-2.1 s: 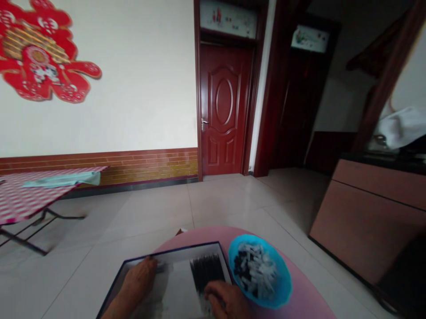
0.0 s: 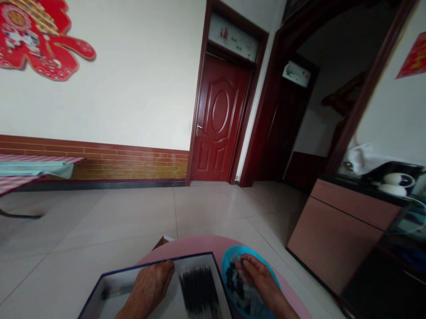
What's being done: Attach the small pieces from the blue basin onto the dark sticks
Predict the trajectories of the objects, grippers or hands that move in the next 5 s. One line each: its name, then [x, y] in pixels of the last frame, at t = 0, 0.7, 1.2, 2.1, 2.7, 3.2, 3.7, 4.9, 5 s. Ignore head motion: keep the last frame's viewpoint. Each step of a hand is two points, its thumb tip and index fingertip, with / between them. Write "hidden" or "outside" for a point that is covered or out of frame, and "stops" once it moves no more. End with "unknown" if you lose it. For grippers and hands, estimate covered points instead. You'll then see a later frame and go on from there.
dark pen refill: hidden hidden hidden hidden [199, 274] [203, 257] [198, 258] [215, 266] [210, 268]
left hand: [171, 267]/[171, 273] [170, 266]/[171, 269] [168, 266]/[167, 271] [171, 272]/[170, 277] [172, 299]/[176, 294] [171, 298]/[176, 296] outside [173, 271]/[173, 273] [173, 262]/[174, 264]
right hand: [245, 259]/[239, 260] [236, 270]/[233, 266] [236, 268]/[231, 261] [200, 270]/[200, 273] [202, 253]/[197, 248] [195, 258]/[189, 257] [202, 260]/[198, 238] [205, 254]/[200, 243] [202, 258]/[198, 249]

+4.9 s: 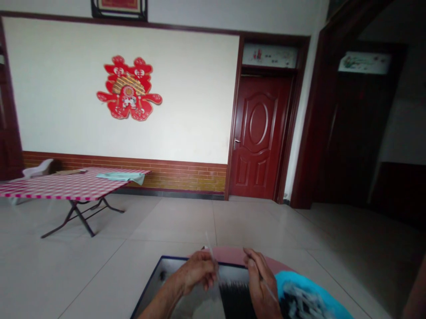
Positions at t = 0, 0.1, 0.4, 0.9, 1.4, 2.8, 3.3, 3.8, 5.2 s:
dark pen refill: [262, 279] [257, 279] [238, 277] [240, 283] [247, 264] hidden hidden hidden hidden
clear pen barrel: [212, 256] [211, 261] [209, 257] [211, 257] [213, 256] [201, 239] [207, 254] [215, 258] [214, 260]
left hand: [217, 271]/[217, 274] [217, 262]/[217, 265] [214, 251]/[216, 257] unknown
right hand: [250, 262]/[244, 251] [246, 265]/[241, 255] [234, 277]/[229, 279] [234, 277]/[229, 279] [239, 260]/[232, 266] [238, 268]/[230, 266] [294, 289]/[286, 289] [287, 304]/[282, 307] [229, 255]/[225, 251]

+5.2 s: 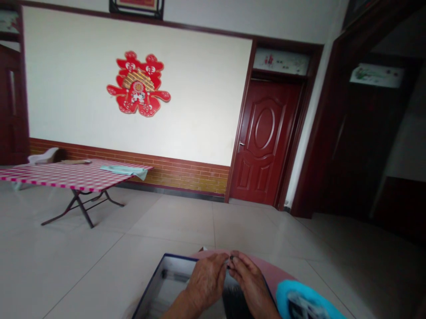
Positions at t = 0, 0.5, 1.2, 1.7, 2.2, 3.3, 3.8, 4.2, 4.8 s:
small black pen piece: [231, 259] [228, 262] [228, 265] [228, 264] [231, 269] stops
left hand: [225, 266]/[232, 258] [224, 268]/[232, 260] [222, 270]/[223, 275] [223, 266]/[225, 270] [225, 272]/[228, 272] [223, 271]/[225, 274] stops
right hand: [235, 258]/[230, 253] [231, 262]/[227, 256] [230, 264]/[227, 263] [230, 266]/[226, 260] [232, 262]/[231, 274] [233, 264]/[230, 272] [233, 264]/[229, 274] stops

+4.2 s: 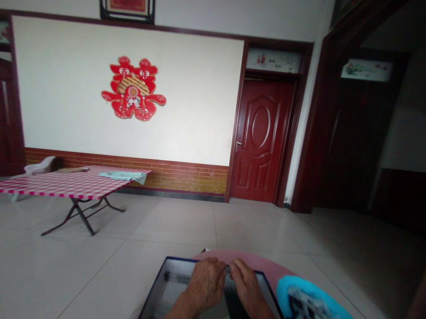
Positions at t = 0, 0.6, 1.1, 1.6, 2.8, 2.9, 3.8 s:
clear pen barrel: [222, 269] [222, 270] [223, 268] [225, 267] [234, 269] [236, 277] [219, 249]
left hand: [223, 272]/[226, 274] [224, 274]/[227, 276] [226, 272]/[227, 274] [224, 268]/[228, 266] [230, 282]/[244, 275] [228, 277]/[239, 267] [218, 256]/[220, 248]
right hand: [232, 264]/[230, 274] [232, 263]/[228, 275] [232, 263]/[230, 278] [238, 257]/[233, 270] [230, 257]/[227, 264] [230, 257]/[227, 266] [298, 288]/[297, 290]

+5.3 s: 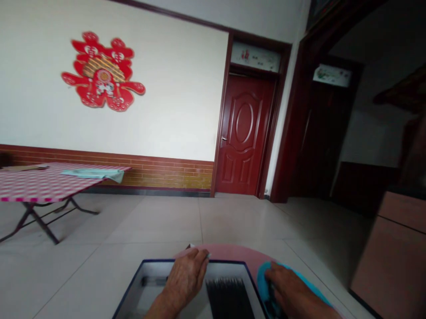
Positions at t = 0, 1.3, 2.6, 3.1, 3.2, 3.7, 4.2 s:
clear pen barrel: [204, 258] [194, 247] [192, 249] [192, 248] [192, 248] [192, 248] [180, 250]
translucent pen cap: hidden [203, 245] [204, 245] [205, 244] [204, 244] [203, 245] [190, 249]
left hand: [205, 258]/[209, 251] [199, 253]/[204, 252] [206, 246]/[208, 260] unknown
right hand: [274, 285]/[266, 280] [207, 243]/[206, 239] [208, 241]/[200, 240] [208, 241]/[201, 239] [208, 241]/[201, 240] [207, 244]/[200, 243] [212, 240]/[211, 231]

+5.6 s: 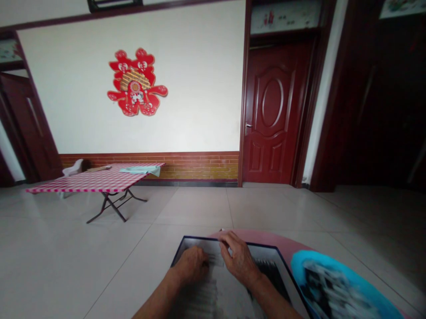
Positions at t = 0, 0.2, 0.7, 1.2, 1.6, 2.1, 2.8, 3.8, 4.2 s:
dark pen refill: hidden hidden hidden hidden hidden [247, 252] [247, 225] [243, 227] hidden
clear pen barrel: hidden hidden hidden hidden [212, 266] [221, 242] [227, 235] stops
left hand: [205, 268]/[210, 271] [204, 275]/[211, 278] [205, 277]/[212, 280] [210, 279]/[215, 279] [212, 271]/[216, 270] [217, 247]/[226, 243] [231, 238]/[236, 237] [230, 238]/[233, 229] [227, 235]/[231, 231]
right hand: [223, 243]/[216, 243] [234, 235]/[228, 233] [242, 261]/[237, 264] [242, 259]/[240, 258] [239, 255]/[238, 255] [238, 229]/[236, 227] [236, 228]/[234, 229] [244, 223]/[245, 222] [232, 233]/[227, 235]

